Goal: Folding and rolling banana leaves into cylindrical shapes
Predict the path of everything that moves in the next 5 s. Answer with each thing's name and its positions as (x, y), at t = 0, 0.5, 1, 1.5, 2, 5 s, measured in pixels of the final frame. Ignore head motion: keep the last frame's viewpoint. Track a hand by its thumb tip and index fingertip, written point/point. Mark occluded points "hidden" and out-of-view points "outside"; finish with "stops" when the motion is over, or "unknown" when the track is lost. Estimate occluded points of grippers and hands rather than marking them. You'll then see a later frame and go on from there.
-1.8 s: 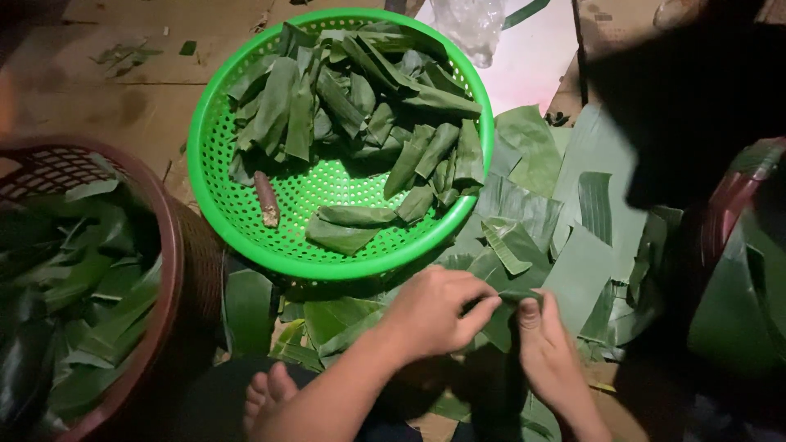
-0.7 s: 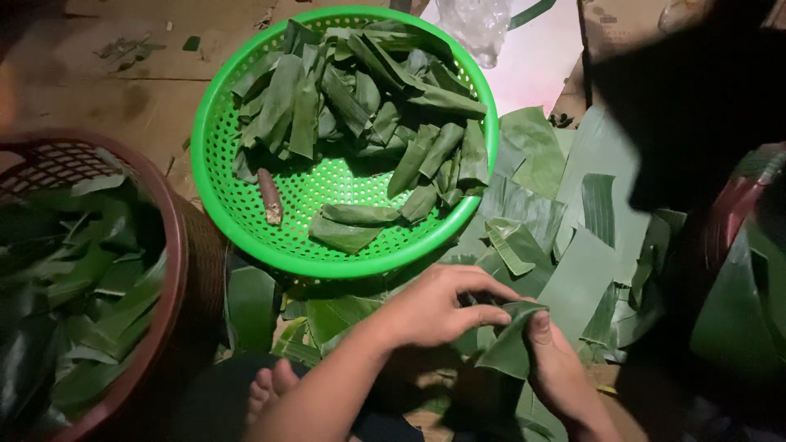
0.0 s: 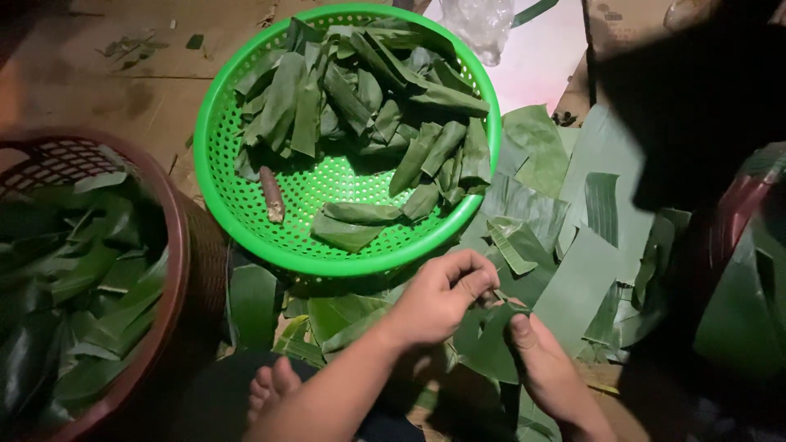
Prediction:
small folded banana leaf packet: (499, 338) (499, 299) (451, 296) (476, 321) (546, 311) hidden
left hand: (493, 274)/(493, 287) (503, 291)/(502, 253) (405, 229)/(429, 235) (437, 232)/(449, 239) (498, 273)/(515, 290) (465, 228)/(469, 264)
right hand: (518, 315)/(485, 305) (488, 320)/(506, 290) (475, 338)/(477, 316) (488, 331)/(469, 333) (529, 331)/(540, 282) (513, 321)/(508, 293)

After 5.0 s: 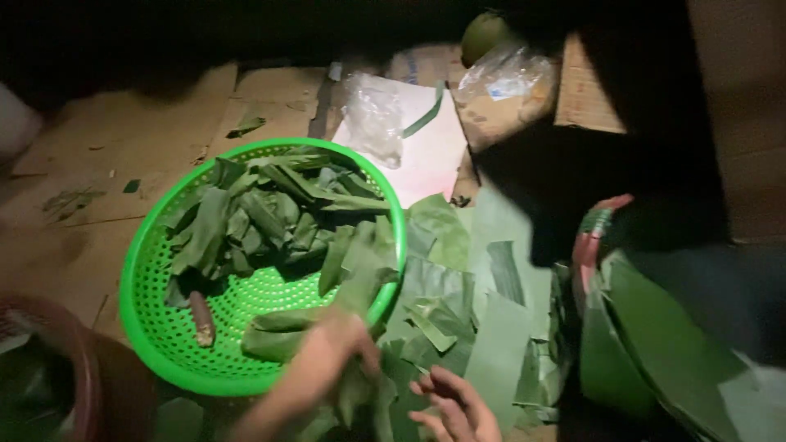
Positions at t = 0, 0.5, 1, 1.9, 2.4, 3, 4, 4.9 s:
long banana leaf sheet: (506, 255) (506, 255) (493, 194) (412, 358) (411, 395) (426, 371) (339, 333) (468, 428)
left hand: (364, 325)/(379, 357) (477, 272)/(472, 257) (454, 181)/(444, 175) (416, 382)/(390, 365) outside/(406, 416) (411, 432)/(427, 400) (364, 331)/(376, 352) (408, 378)/(405, 405)

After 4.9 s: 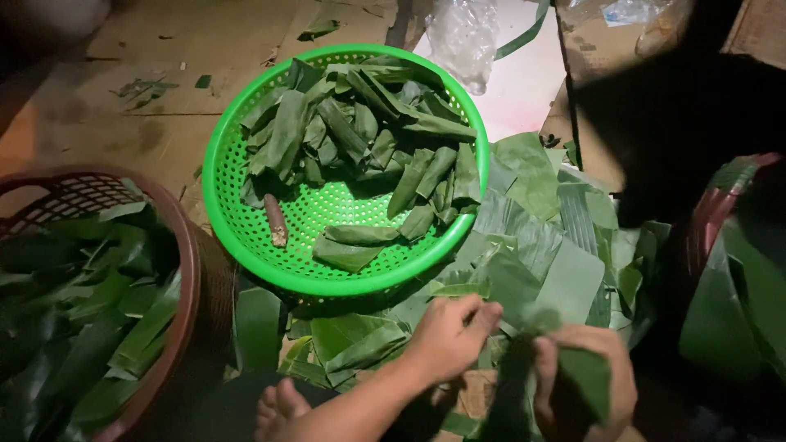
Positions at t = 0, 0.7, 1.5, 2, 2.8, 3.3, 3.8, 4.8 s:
long banana leaf sheet: (567, 362) (442, 306) (530, 340) (487, 299) (106, 359) (104, 318) (123, 347) (123, 347)
left hand: (500, 307)/(485, 332) (423, 242)/(431, 259) (484, 301)/(490, 339) (471, 277)/(475, 273) (124, 377)/(110, 322) (167, 336)/(134, 295) (446, 312)/(436, 288) (430, 274)/(408, 259)
right hand: (540, 338)/(552, 342) (460, 354)/(454, 327) (507, 331)/(515, 313) (471, 340)/(456, 364) (433, 364)/(435, 357) (441, 371)/(442, 361) (439, 389)/(442, 379) (420, 389)/(424, 380)

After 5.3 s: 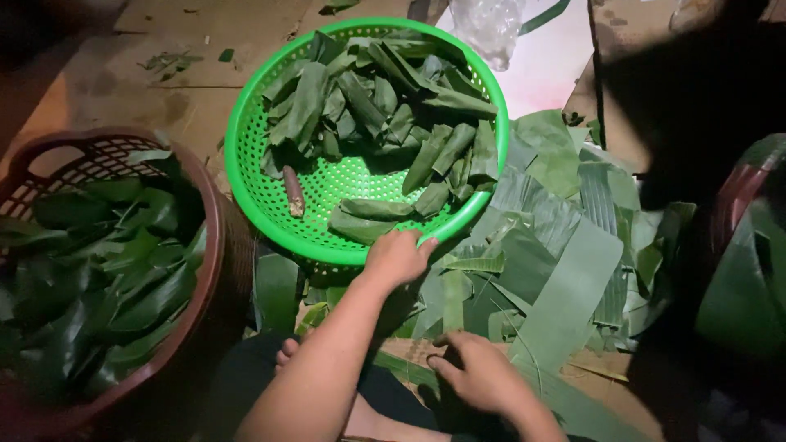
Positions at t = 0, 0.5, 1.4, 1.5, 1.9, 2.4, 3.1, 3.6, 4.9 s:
loosely rolled banana leaf packet: (367, 219) (367, 219) (367, 219) (371, 217) (429, 195) (720, 413) (729, 385) (641, 334) hidden
broad banana leaf sheet: (538, 211) (538, 211) (538, 211) (538, 211) (538, 211) (530, 215) (589, 165) (557, 279) (559, 191)
left hand: (435, 242)/(419, 241) (432, 251)/(425, 233) (412, 215)/(397, 237) (353, 234)/(373, 204) (400, 193)/(400, 192) (544, 233)/(548, 218) (542, 172)/(511, 205) (531, 307)/(483, 229) (507, 207)/(485, 234)
right hand: (431, 359)/(436, 349) (431, 363)/(434, 353) (422, 369)/(433, 364) (427, 365)/(436, 360) (486, 292)/(479, 291) (647, 391)/(641, 400) (644, 336)/(631, 334) (563, 324)/(561, 315) (465, 323)/(471, 331)

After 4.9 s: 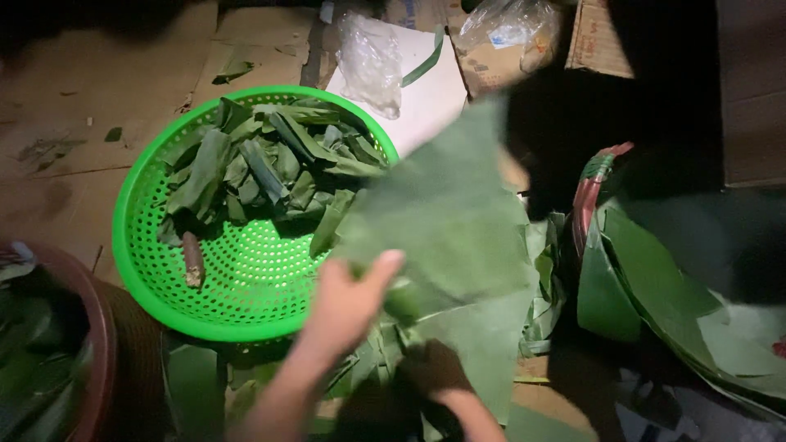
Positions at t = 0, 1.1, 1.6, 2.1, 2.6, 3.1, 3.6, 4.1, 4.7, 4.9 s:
broad banana leaf sheet: (442, 227) (462, 308) (472, 312) (421, 323) (444, 307) (408, 274) (306, 307) (328, 326) (359, 326) (348, 359)
left hand: (396, 253)/(385, 280) (441, 299)/(439, 319) (372, 330)/(406, 309) (415, 356)/(434, 331) (428, 369)/(466, 347) (442, 302)/(440, 301) (337, 295)/(350, 308) (323, 292)/(334, 303) (318, 360)/(351, 285) (311, 293)/(319, 301)
right hand: (399, 362)/(407, 368) (453, 327)/(453, 321) (480, 352)/(487, 326) (417, 404)/(432, 363) (439, 406)/(423, 398) (435, 356)/(434, 342) (378, 363)/(386, 352) (364, 373)/(356, 389) (385, 343)/(400, 313) (346, 381)/(345, 358)

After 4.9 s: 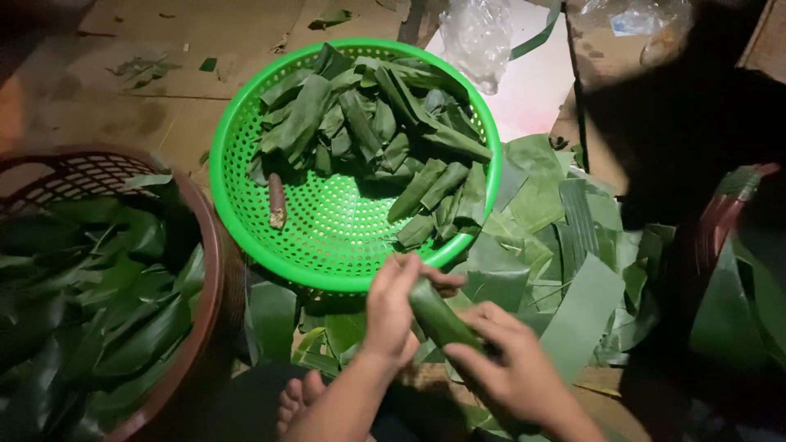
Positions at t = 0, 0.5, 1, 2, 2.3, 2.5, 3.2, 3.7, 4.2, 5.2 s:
broad banana leaf sheet: (448, 329) (430, 315) (486, 332) (294, 281) (55, 325) (72, 309) (96, 287) (142, 280) hidden hidden
short rolled banana leaf packet: (415, 231) (415, 231) (415, 231) (415, 231) (415, 231) (415, 231) (415, 231) (415, 231) (418, 226) (601, 332)
left hand: (418, 256)/(424, 266) (398, 245)/(403, 257) (456, 272)/(467, 291) (311, 303)/(290, 276) (78, 332)/(31, 328) (97, 324)/(42, 297) (110, 296)/(77, 271) (393, 272)/(389, 261) (426, 238)/(405, 228) (539, 256)/(539, 249)
right hand: (448, 350)/(444, 327) (458, 352)/(458, 349) (464, 369)/(489, 281) (512, 372)/(509, 371) (529, 358)/(500, 372) (522, 353)/(496, 375) (527, 367)/(515, 329) (527, 341)/(506, 345) (554, 316)/(521, 355) (567, 316)/(567, 319)

